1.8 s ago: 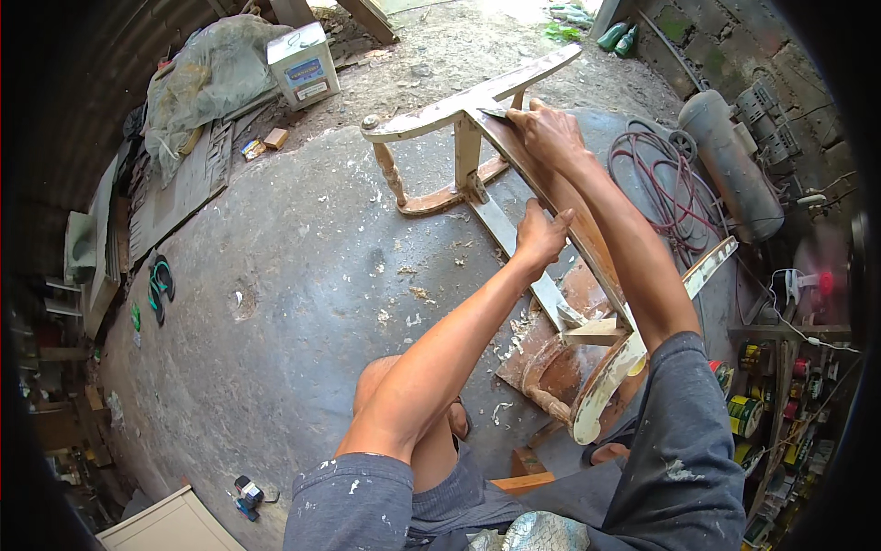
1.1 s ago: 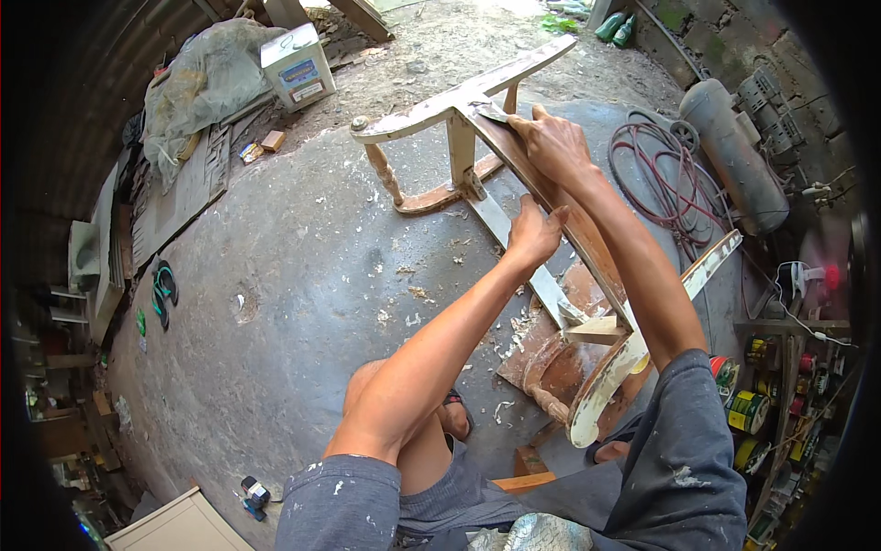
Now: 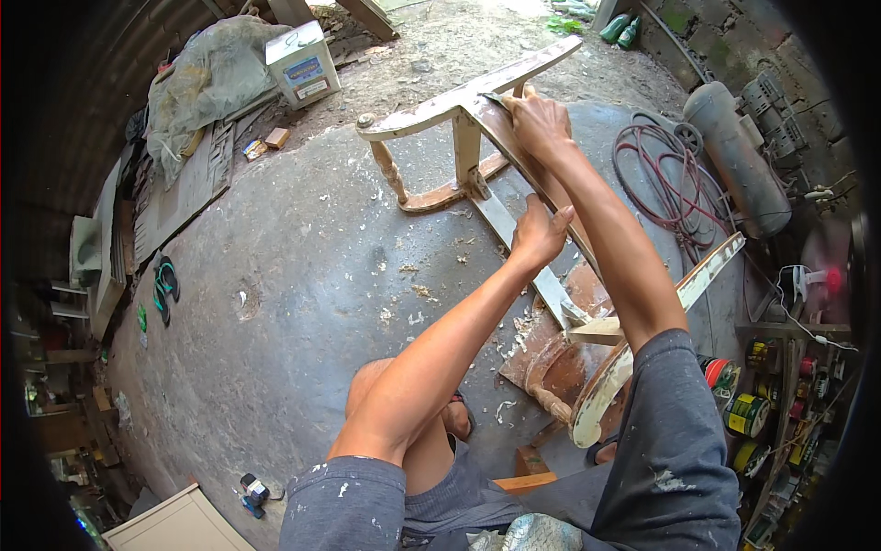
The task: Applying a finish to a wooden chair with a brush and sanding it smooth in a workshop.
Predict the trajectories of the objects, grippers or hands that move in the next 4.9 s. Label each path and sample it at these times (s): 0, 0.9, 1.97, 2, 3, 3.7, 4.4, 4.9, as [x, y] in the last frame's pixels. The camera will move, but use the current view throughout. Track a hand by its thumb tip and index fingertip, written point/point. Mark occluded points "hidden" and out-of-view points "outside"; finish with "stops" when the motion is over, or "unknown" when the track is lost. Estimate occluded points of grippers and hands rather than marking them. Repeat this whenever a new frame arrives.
metal paint scraper: [494, 98] [488, 87] [515, 75] [514, 75] [494, 121] [488, 112] [482, 100] [484, 106]
right hand: [519, 113]/[507, 105] [506, 98]/[503, 95] [528, 93]/[527, 93] [528, 92]/[527, 91] [536, 135]/[510, 123] [525, 123]/[502, 113] [512, 111]/[491, 99] [521, 121]/[503, 112]

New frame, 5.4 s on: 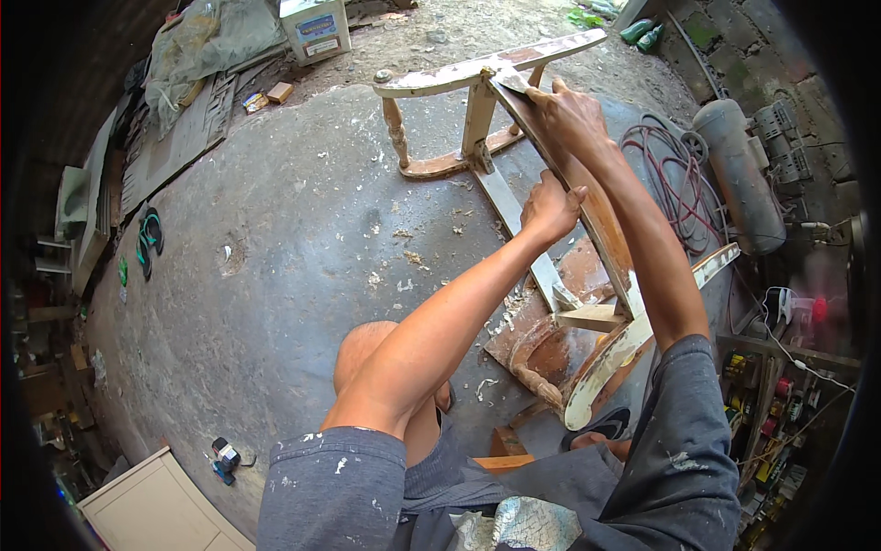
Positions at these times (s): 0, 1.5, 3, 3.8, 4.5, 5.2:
wooden chair frame with peeling white paint: [578, 190] [576, 194] [575, 195] [554, 200] [582, 194] [585, 179]
metal paint scraper: [513, 84] [497, 71] hidden [652, 293] [721, 309] [519, 60]
left hand: [585, 189]/[550, 183] [576, 193]/[551, 185] [580, 176]/[551, 171] [555, 169]/[534, 177] [585, 183]/[559, 178] [597, 189]/[565, 178]
right hand: [546, 98]/[529, 90] [514, 86]/[507, 78] [724, 166]/[729, 140] [652, 302]/[647, 303] [734, 292]/[736, 284] [529, 62]/[533, 65]

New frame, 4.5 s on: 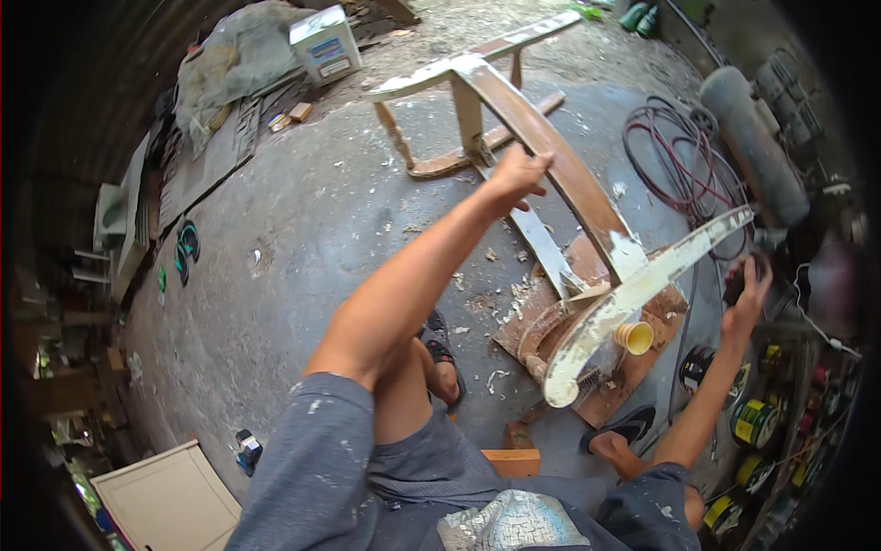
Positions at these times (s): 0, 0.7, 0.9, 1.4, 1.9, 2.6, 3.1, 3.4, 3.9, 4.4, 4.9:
wooden chair frame with peeling white paint: [562, 168] [566, 154] [568, 151] [574, 151] [572, 154] [572, 156] [573, 153] [576, 151] [576, 158] [574, 154] [554, 169]
metal paint scraper: [736, 280] [488, 52] [486, 57] [481, 65] [447, 63] [440, 69] [466, 59] [450, 66] [413, 85] [580, 38] [715, 309]
left hand: [559, 154]/[540, 157] [577, 161]/[548, 157] [579, 161]/[550, 157] [584, 163]/[552, 156] [584, 160]/[554, 156] [581, 159]/[557, 158] [578, 160]/[554, 154] [575, 158]/[561, 153] [592, 158]/[569, 158] [577, 161]/[552, 158] [546, 146]/[524, 153]
right hand: [748, 257]/[750, 250] [496, 52]/[502, 55] [495, 55]/[502, 58] [491, 55]/[496, 59] [462, 65]/[472, 73] [458, 72]/[465, 77] [473, 59]/[478, 57] [461, 63]/[465, 65] [428, 79]/[439, 87] [588, 54]/[589, 40] [705, 320]/[709, 311]

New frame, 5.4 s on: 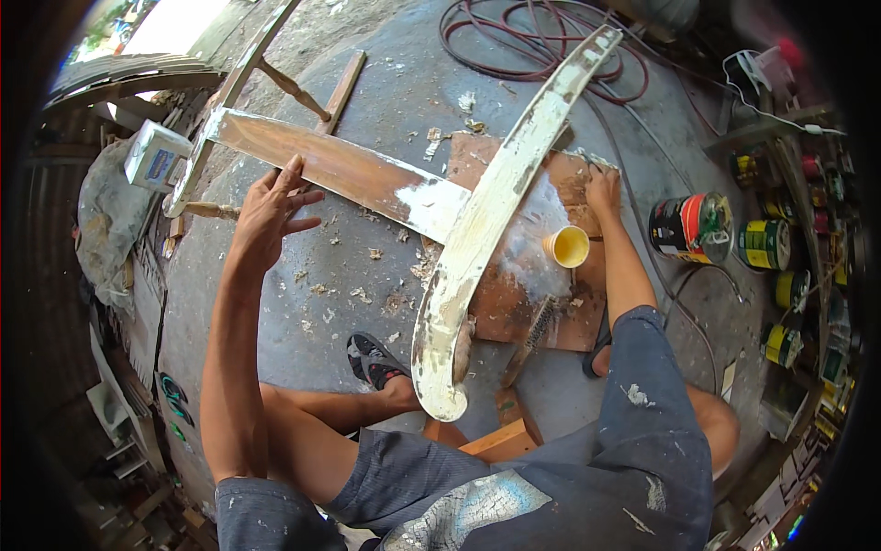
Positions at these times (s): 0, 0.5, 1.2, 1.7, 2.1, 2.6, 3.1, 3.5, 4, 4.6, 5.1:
wooden chair frame with peeling white paint: [330, 163] [338, 140] [325, 130] [358, 107] [335, 113] [424, 77] [372, 97] [361, 103] [372, 105] [350, 114] [362, 104]
metal paint scraper: [586, 158] [682, 96] [194, 193] [179, 211] [176, 203] [233, 145] [200, 169] [209, 159] [204, 177] [199, 177] [194, 179]
left hand: [297, 159]/[307, 172] [333, 139]/[342, 151] [348, 133]/[359, 133] [372, 123]/[346, 132] [350, 137]/[327, 139] [443, 95]/[417, 103] [386, 113]/[377, 120] [372, 118]/[363, 109] [384, 111]/[363, 113] [341, 121]/[333, 124] [371, 127]/[357, 121]
right hand: [592, 178]/[594, 163] [664, 123]/[672, 102] [202, 187]/[200, 185] [187, 206]/[186, 203] [184, 199]/[186, 197] [248, 139]/[248, 138] [218, 170]/[225, 163] [222, 155]/[226, 153] [214, 172]/[216, 166] [211, 173]/[219, 170] [207, 177]/[214, 177]

